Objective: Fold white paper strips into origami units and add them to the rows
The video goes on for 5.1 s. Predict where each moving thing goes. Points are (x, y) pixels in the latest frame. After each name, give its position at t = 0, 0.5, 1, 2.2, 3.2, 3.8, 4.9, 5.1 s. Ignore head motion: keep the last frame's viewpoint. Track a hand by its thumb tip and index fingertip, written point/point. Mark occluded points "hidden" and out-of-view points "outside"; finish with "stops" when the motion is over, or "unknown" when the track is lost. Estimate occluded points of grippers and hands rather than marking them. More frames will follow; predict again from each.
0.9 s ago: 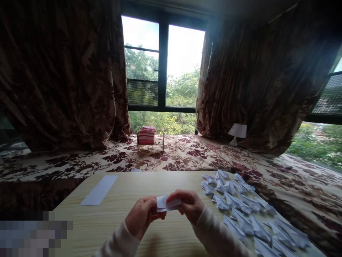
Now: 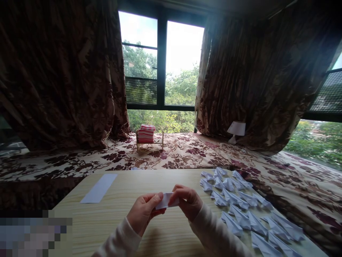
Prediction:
white paper piece: (167, 201) (166, 199) (168, 202) (169, 207) (162, 194) (162, 192) (167, 189) (166, 191)
left hand: (164, 194)/(167, 200) (163, 194)/(167, 199) (167, 199)/(170, 206) (164, 200)/(163, 215) (160, 192)/(162, 196) (162, 197)/(164, 198) (161, 196)/(168, 188) (162, 199)/(171, 190)
right hand: (173, 199)/(168, 208) (172, 190)/(168, 193) (171, 190)/(171, 197) (166, 193)/(166, 197) (169, 192)/(167, 180) (165, 199)/(163, 190) (168, 189)/(164, 195) (169, 188)/(166, 195)

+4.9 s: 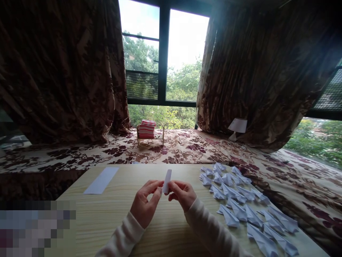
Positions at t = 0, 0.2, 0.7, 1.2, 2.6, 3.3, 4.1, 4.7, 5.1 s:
white paper piece: (167, 182) (167, 184) (159, 180) (153, 185) (162, 221) (159, 215) (159, 218) stops
left hand: (162, 188)/(168, 181) (163, 191)/(171, 182) (164, 188)/(170, 185) (151, 180)/(151, 180) (166, 198)/(166, 203) (160, 195)/(162, 200) (162, 203)/(167, 206) (162, 198)/(164, 203) (162, 193)/(161, 204)
right hand: (169, 182)/(164, 188) (169, 181)/(166, 187) (168, 183)/(165, 187) (168, 189)/(168, 193) (169, 194)/(164, 193) (169, 196)/(163, 197) (168, 195)/(162, 194) (170, 198)/(159, 197) (172, 199)/(159, 198)

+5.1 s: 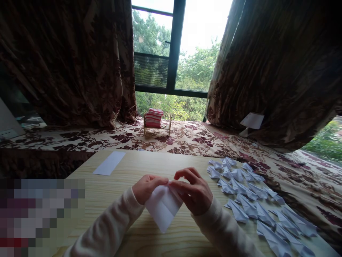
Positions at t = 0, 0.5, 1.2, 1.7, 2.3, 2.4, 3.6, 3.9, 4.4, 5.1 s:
white paper piece: (164, 206) (169, 193) (172, 186) (175, 186) (175, 186) (175, 186) (174, 186) (181, 190) (180, 193) (185, 188)
left hand: (170, 180)/(168, 191) (169, 173)/(172, 181) (169, 171)/(171, 172) (172, 173)/(175, 171) (172, 173)/(176, 171) (172, 173)/(177, 170) (174, 175)/(174, 176) (181, 181)/(182, 179) (180, 181)/(181, 182) (176, 179)/(174, 190)
right hand: (181, 187)/(167, 185) (186, 171)/(178, 168) (184, 170)/(183, 178) (182, 172)/(182, 174) (182, 172)/(184, 176) (182, 172)/(184, 177) (183, 170)/(182, 167) (178, 174)/(177, 176) (197, 159)/(197, 160) (190, 164)/(189, 170)

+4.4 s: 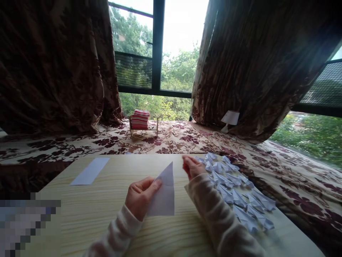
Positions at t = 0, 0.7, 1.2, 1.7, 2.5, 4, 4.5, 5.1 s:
white paper piece: (163, 193) (168, 188) (163, 197) (158, 203) (157, 197) (162, 194) (161, 195) (166, 192)
left hand: (163, 181)/(164, 183) (159, 180)/(158, 192) (159, 180)/(160, 188) (153, 179)/(149, 191) (151, 176)/(153, 184) (156, 179)/(159, 184) (155, 179)/(155, 188) (154, 179)/(154, 181)
right hand: (179, 158)/(180, 159) (173, 164)/(172, 170) (159, 175)/(159, 180) (157, 180)/(153, 180) (157, 181)/(148, 180) (163, 172)/(164, 180) (166, 165)/(165, 177) (166, 169)/(165, 174)

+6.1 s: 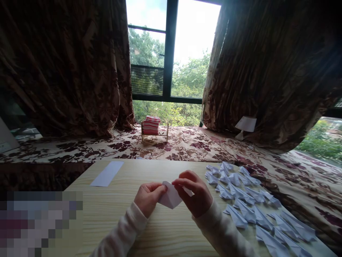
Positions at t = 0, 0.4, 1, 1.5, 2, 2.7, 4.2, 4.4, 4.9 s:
white paper piece: (170, 195) (166, 194) (167, 193) (172, 190) (174, 197) (173, 197) (172, 186) (173, 186) (175, 183)
left hand: (170, 186)/(173, 187) (167, 184)/(168, 184) (167, 183)/(167, 183) (168, 183)/(169, 182) (172, 187)/(174, 189) (170, 185)/(173, 192) (166, 180)/(168, 181) (167, 181)/(169, 182) (168, 182)/(169, 181)
right hand: (178, 185)/(172, 184) (176, 190)/(167, 189) (175, 191)/(165, 190) (175, 186)/(174, 176) (180, 187)/(172, 186) (183, 191)/(172, 191) (180, 175)/(178, 172) (177, 178)/(174, 180) (179, 176)/(175, 182)

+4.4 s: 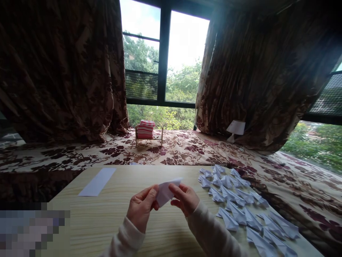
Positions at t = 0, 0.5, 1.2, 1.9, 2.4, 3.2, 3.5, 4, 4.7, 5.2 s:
white paper piece: (166, 192) (168, 189) (166, 188) (165, 199) (161, 175) (166, 196) (169, 199) (161, 187) (162, 187) (163, 188)
left hand: (160, 187)/(162, 188) (161, 189)/(162, 187) (161, 189)/(163, 189) (163, 196)/(165, 202) (155, 181)/(155, 180) (163, 190)/(166, 191) (167, 194)/(170, 194) (159, 186)/(163, 187) (164, 191)/(167, 192) (167, 197)/(167, 204)
right hand: (170, 184)/(167, 186) (172, 182)/(169, 188) (171, 185)/(172, 188) (166, 191)/(164, 194) (181, 171)/(175, 173) (165, 190)/(165, 193) (167, 185)/(167, 190) (171, 184)/(168, 190) (169, 188)/(170, 193) (170, 190)/(169, 181)

